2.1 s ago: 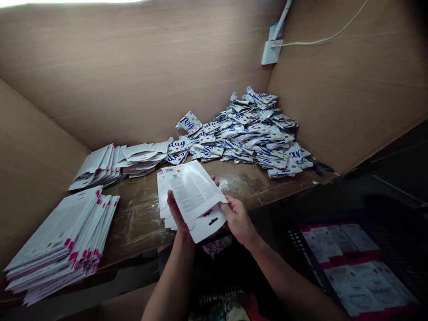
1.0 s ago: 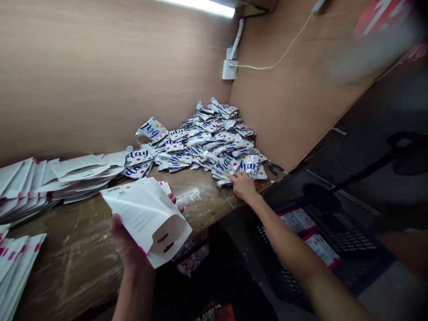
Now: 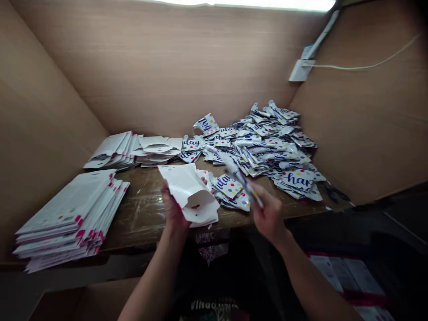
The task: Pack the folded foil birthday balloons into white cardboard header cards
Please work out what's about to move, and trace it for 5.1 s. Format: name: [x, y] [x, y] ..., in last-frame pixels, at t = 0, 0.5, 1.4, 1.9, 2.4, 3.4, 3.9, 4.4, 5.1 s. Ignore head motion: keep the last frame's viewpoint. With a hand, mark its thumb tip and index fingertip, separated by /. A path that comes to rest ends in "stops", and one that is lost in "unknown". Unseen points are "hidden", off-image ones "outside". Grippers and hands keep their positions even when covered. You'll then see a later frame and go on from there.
white cardboard header card: [187, 189] [189, 184] [184, 184] [170, 138] [163, 143] stops
white cardboard header card: hidden hidden hidden [184, 192] [170, 180] [185, 199] [173, 192] [180, 182] [173, 183]
folded foil birthday balloon: [241, 178] [202, 222] [188, 206] hidden hidden hidden hidden hidden hidden
folded foil birthday balloon: [227, 185] [227, 185] [227, 185] [227, 185] [227, 185] [227, 185] [230, 172] [191, 210] [175, 198]
left hand: [166, 179]/[190, 171] [171, 178]/[198, 172] [154, 185]/[187, 176] [180, 192]/[167, 183] [157, 189]/[160, 196] [160, 192]/[196, 182] [147, 183]/[177, 174] [157, 180]/[189, 176] [143, 182]/[177, 177]
right hand: [251, 199]/[241, 183] [215, 233]/[194, 215] [179, 243]/[177, 212] [158, 156]/[161, 157] [185, 186]/[191, 173] [211, 209]/[208, 214] [238, 182]/[231, 177] [194, 218]/[187, 217] [163, 224]/[157, 216]

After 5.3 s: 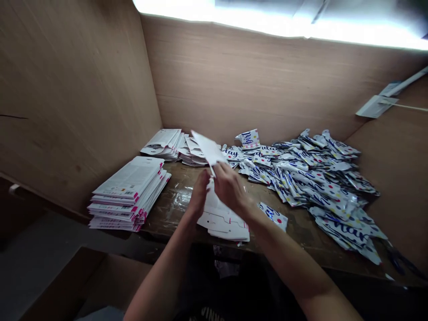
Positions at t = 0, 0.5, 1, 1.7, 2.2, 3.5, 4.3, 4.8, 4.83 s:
white cardboard header card: [209, 150] [201, 143] stops
white cardboard header card: [221, 210] [222, 193] [237, 203] [232, 191] [232, 191] [223, 187] [219, 189] [220, 185] [221, 185]
folded foil birthday balloon: [274, 217] [274, 217] [274, 217] [285, 236] [248, 226] [238, 222] [231, 214] [240, 212] [240, 212]
left hand: [208, 176]/[213, 176] [209, 185]/[207, 191] [220, 192]/[248, 190] [221, 181]/[240, 181] [221, 183]/[241, 184] [222, 185]/[241, 187] [212, 182]/[232, 180] [214, 182]/[234, 178] [214, 182]/[235, 179]
right hand: [213, 172]/[206, 172] [240, 196]/[242, 186] [253, 224]/[245, 234] [303, 251]/[298, 238] [255, 248]/[249, 230] [243, 229]/[234, 219] [225, 240]/[214, 213] [231, 238]/[220, 211] [232, 236]/[220, 211]

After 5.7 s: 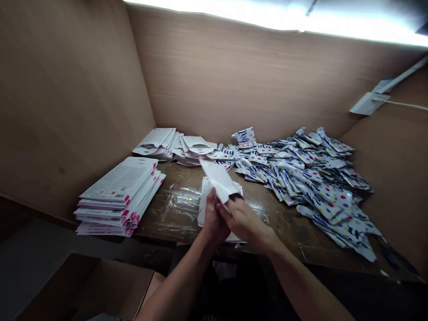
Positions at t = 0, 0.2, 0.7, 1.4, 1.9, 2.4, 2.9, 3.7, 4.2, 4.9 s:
white cardboard header card: [220, 180] [208, 138] [201, 146] [201, 146] [201, 146] [201, 146] [201, 146] [201, 146] hidden hidden
white cardboard header card: hidden [225, 211] [220, 197] [238, 207] [229, 197] [226, 185] [224, 185] [228, 185] [193, 140] [193, 140]
white cardboard header card: hidden hidden hidden hidden hidden hidden hidden hidden [219, 210] [228, 210]
folded foil birthday balloon: hidden hidden hidden hidden [298, 201] [261, 223] [240, 236] [239, 209] hidden hidden
left hand: [216, 187]/[231, 185] [221, 197]/[207, 183] [211, 193]/[207, 198] [235, 197]/[255, 196] [228, 187]/[246, 182] [229, 183]/[244, 181] [222, 185]/[242, 184] [217, 187]/[239, 190] [207, 197]/[204, 196] [226, 195]/[252, 196]
right hand: [218, 204]/[217, 199] [206, 156]/[208, 158] [236, 189]/[236, 183] [264, 228]/[256, 234] [309, 220]/[304, 215] [277, 256]/[264, 229] [246, 249]/[228, 228] [223, 225]/[221, 206] [184, 166]/[184, 160] [265, 240]/[257, 232]

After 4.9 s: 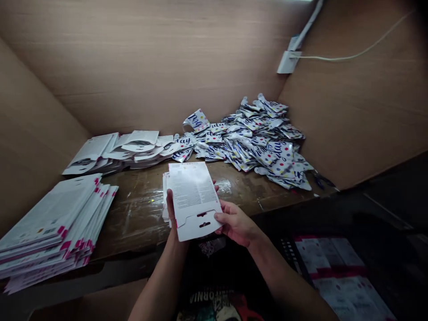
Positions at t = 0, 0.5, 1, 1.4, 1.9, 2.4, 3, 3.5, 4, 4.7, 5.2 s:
white cardboard header card: [195, 198] [187, 191] [187, 185] [186, 180] [187, 183] [183, 183] [145, 142] stops
white cardboard header card: hidden hidden hidden hidden hidden hidden [180, 205] [193, 191] [191, 181] [181, 175] [179, 180]
folded foil birthday balloon: [278, 156] [278, 156] [283, 149] [209, 208] [196, 222] [190, 200] hidden hidden hidden hidden hidden
folded foil birthday balloon: hidden hidden hidden hidden hidden hidden hidden [277, 154] [288, 152] [208, 203] [179, 201]
left hand: [171, 188]/[202, 179] [180, 182]/[205, 171] unknown
right hand: [214, 215]/[209, 210] [254, 188]/[255, 187] [270, 161]/[266, 154] [223, 227]/[210, 212] [193, 229]/[174, 216] [172, 239]/[171, 214] [130, 183]/[129, 173] [207, 200]/[204, 196] [275, 162]/[280, 158] [219, 211]/[209, 207] [189, 216]/[181, 204]

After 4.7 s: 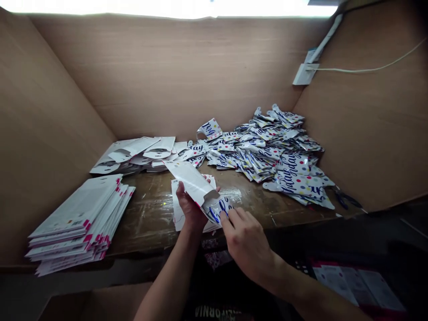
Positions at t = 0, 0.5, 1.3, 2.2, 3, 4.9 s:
white cardboard header card: [192, 181] [189, 185] [128, 145] [168, 146] [168, 146] hidden
white cardboard header card: hidden hidden [188, 204] [207, 192] [201, 185] hidden
folded foil birthday balloon: [218, 210] [192, 206] hidden hidden hidden hidden
folded foil birthday balloon: hidden hidden hidden [301, 179] [262, 198] hidden
left hand: [182, 181]/[199, 174] [172, 187]/[197, 177] [184, 202]/[170, 195] [197, 184]/[221, 179] [187, 176]/[206, 169] [184, 197]/[176, 190]
right hand: [228, 220]/[218, 215] [198, 222]/[191, 209] [135, 166]/[132, 155] [242, 208]/[236, 212] [263, 215]/[258, 203] unknown

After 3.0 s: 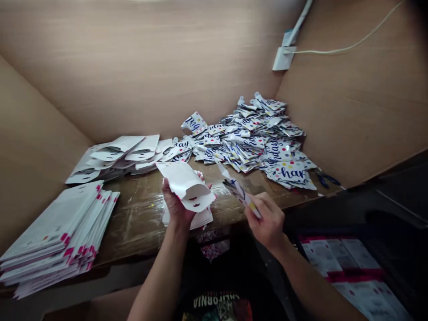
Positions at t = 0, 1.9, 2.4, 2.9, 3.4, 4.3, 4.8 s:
white cardboard header card: [186, 184] hidden [157, 157] hidden hidden hidden hidden
white cardboard header card: hidden [185, 208] [181, 200] [170, 194] [182, 195] [182, 181] [170, 189]
folded foil birthday balloon: [292, 175] [292, 175] [292, 175] [292, 175] [292, 175] [212, 206] [185, 211]
left hand: [166, 177]/[188, 167] [172, 198]/[162, 191] [165, 196]/[164, 195] [149, 191]/[160, 191] [161, 190]/[187, 176] [168, 182]/[190, 170] [152, 194]/[181, 179]

